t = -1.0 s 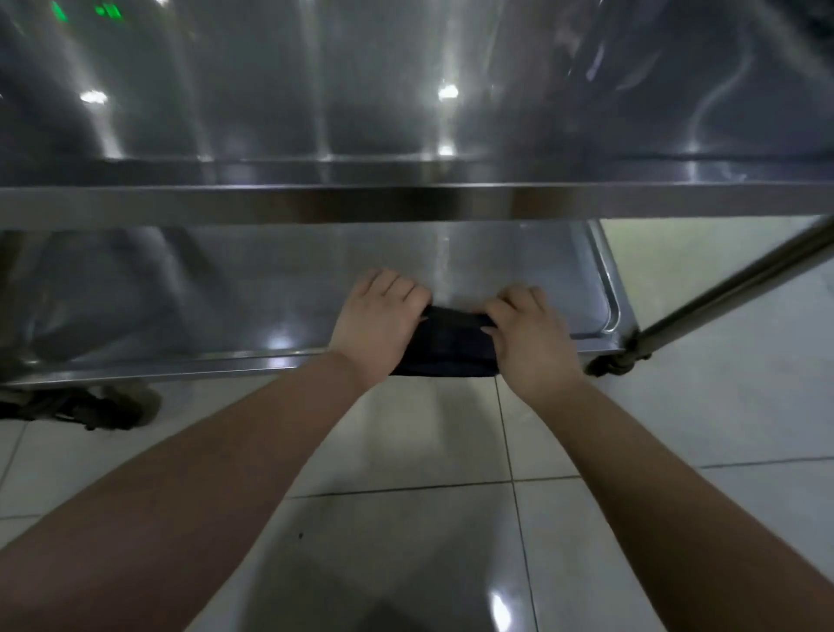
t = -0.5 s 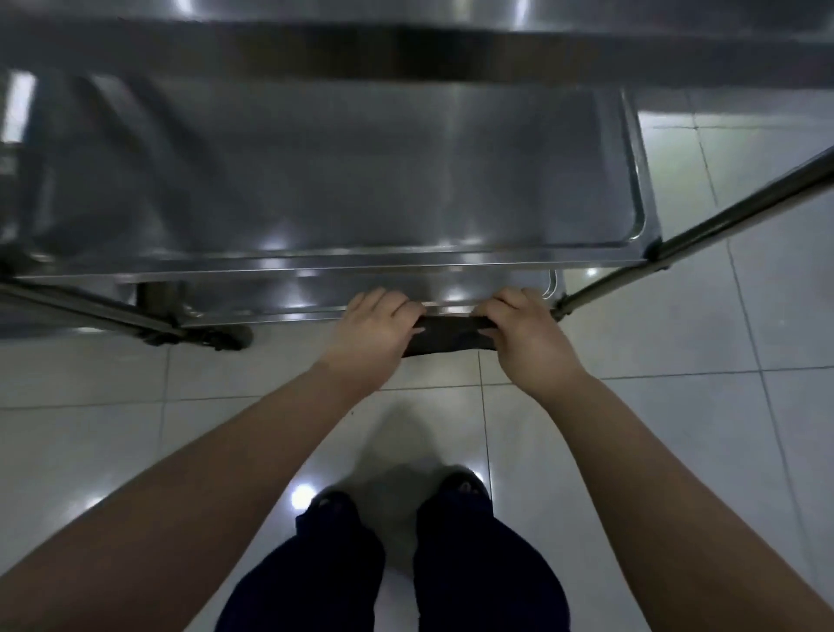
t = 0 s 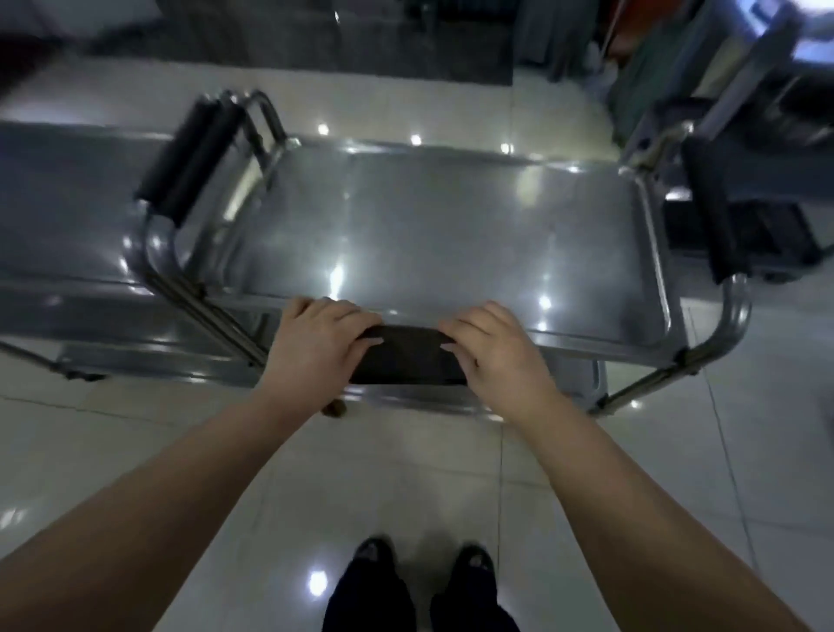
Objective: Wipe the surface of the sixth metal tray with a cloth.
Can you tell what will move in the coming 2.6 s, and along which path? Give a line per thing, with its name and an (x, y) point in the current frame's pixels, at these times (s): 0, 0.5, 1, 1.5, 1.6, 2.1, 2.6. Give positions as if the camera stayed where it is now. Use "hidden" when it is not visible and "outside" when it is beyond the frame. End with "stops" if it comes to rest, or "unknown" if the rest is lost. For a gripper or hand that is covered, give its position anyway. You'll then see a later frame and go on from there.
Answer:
black folded cloth: (409, 356) hidden hidden hidden hidden outside outside

